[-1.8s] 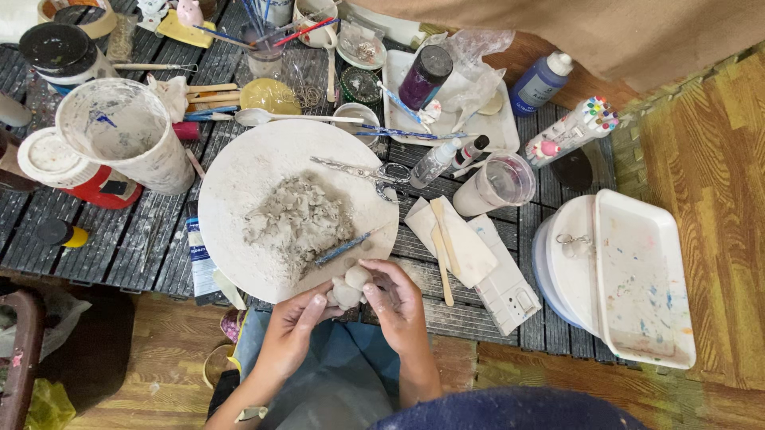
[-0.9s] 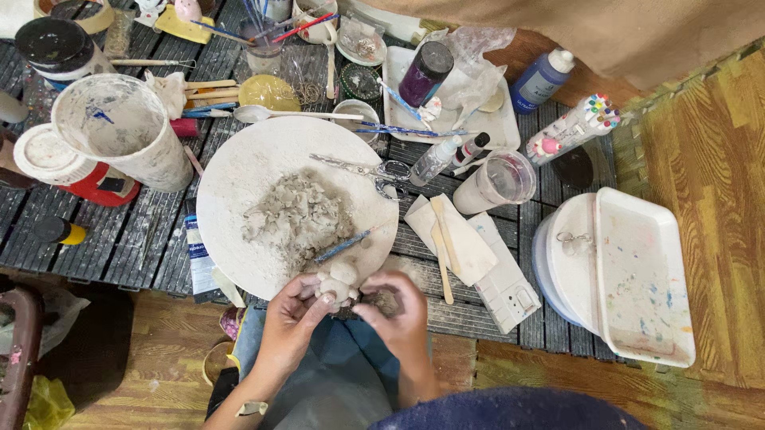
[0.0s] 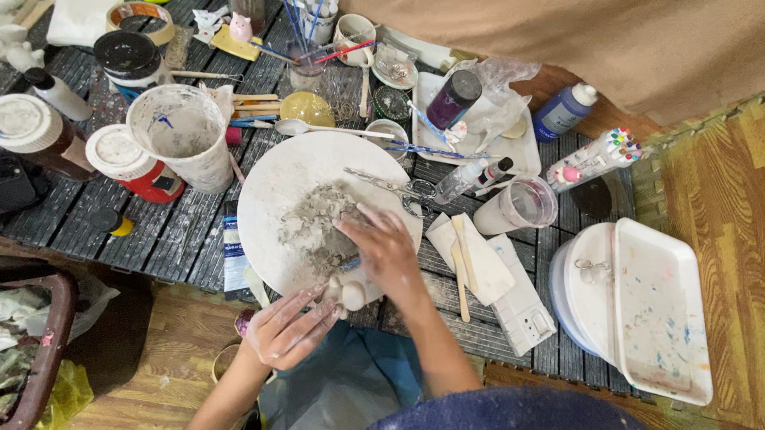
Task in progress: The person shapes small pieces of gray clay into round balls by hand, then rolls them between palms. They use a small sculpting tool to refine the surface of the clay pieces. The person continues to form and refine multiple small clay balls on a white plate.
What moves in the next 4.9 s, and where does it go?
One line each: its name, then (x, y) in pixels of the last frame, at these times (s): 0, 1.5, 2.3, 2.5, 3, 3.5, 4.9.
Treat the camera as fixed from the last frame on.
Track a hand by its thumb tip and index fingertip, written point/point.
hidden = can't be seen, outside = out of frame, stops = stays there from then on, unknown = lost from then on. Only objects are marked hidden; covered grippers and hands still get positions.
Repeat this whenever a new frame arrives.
small gray clay figure: (344, 294) (358, 282) (363, 288) (365, 291) (364, 290) (363, 295) (369, 303)
left hand: (322, 324)/(332, 312) (353, 298)/(342, 275) (358, 298)/(348, 279) (358, 303)/(349, 284) (359, 302)/(349, 284) (365, 312)/(352, 291) (349, 315)/(359, 299)
right hand: (358, 239)/(339, 219) (370, 298)/(377, 269) (367, 298)/(375, 272) (368, 299)/(376, 274) (385, 291)/(379, 273) (372, 297)/(383, 278) (388, 315)/(370, 286)

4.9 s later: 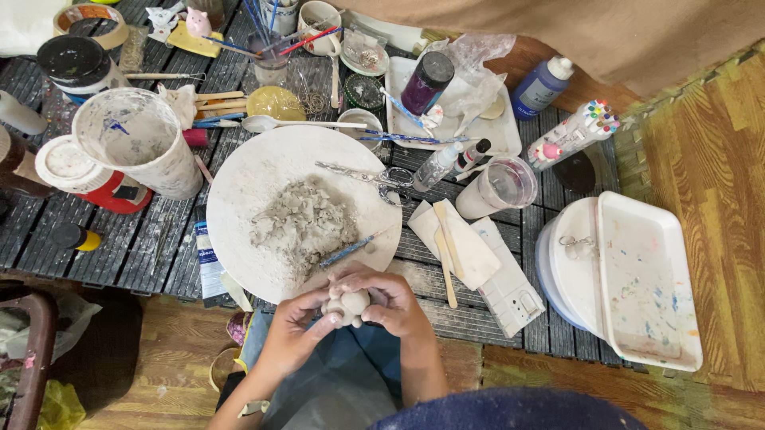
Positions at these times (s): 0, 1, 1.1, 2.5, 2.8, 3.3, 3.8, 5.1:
small gray clay figure: (348, 303) (350, 293) (350, 293) (347, 288) (350, 292) (350, 291) (347, 296) (320, 283)
left hand: (330, 316)/(340, 299) (347, 318)/(322, 284) (344, 315)/(321, 284) (339, 309)/(320, 275) (341, 307)/(320, 287) (352, 314)/(318, 271) (350, 316)/(334, 278) (312, 296)/(315, 276)
right hand: (366, 316)/(346, 287) (370, 298)/(360, 272) (370, 299)/(359, 272) (367, 293)/(359, 267) (368, 300)/(362, 272) (364, 300)/(362, 272) (356, 316)/(360, 279) (365, 278)/(363, 256)

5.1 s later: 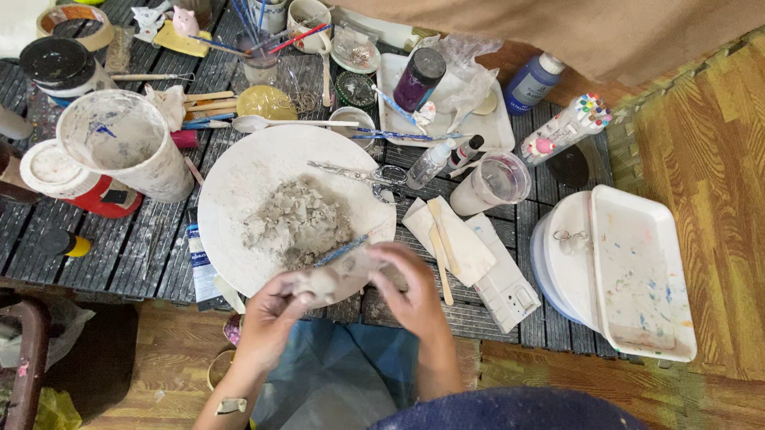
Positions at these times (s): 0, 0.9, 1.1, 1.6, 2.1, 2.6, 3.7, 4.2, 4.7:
small gray clay figure: (317, 284) (290, 263) (297, 274) (332, 286) (338, 289) stops
blue-handled sculpting tool: (344, 250) (386, 245) (411, 255) (414, 298) (406, 309) stops
left hand: (309, 298)/(311, 278) (276, 285)/(277, 259) (282, 283)/(291, 263) (313, 285)/(330, 269) (320, 291)/(338, 272) (319, 291)/(337, 271) (319, 294)/(335, 277) stops
right hand: (362, 279)/(359, 257) (368, 244)/(371, 232) (405, 259)/(411, 248) (396, 293)/(392, 288) (372, 305)/(379, 303) (374, 303)/(379, 301) (369, 312)/(376, 310) stops

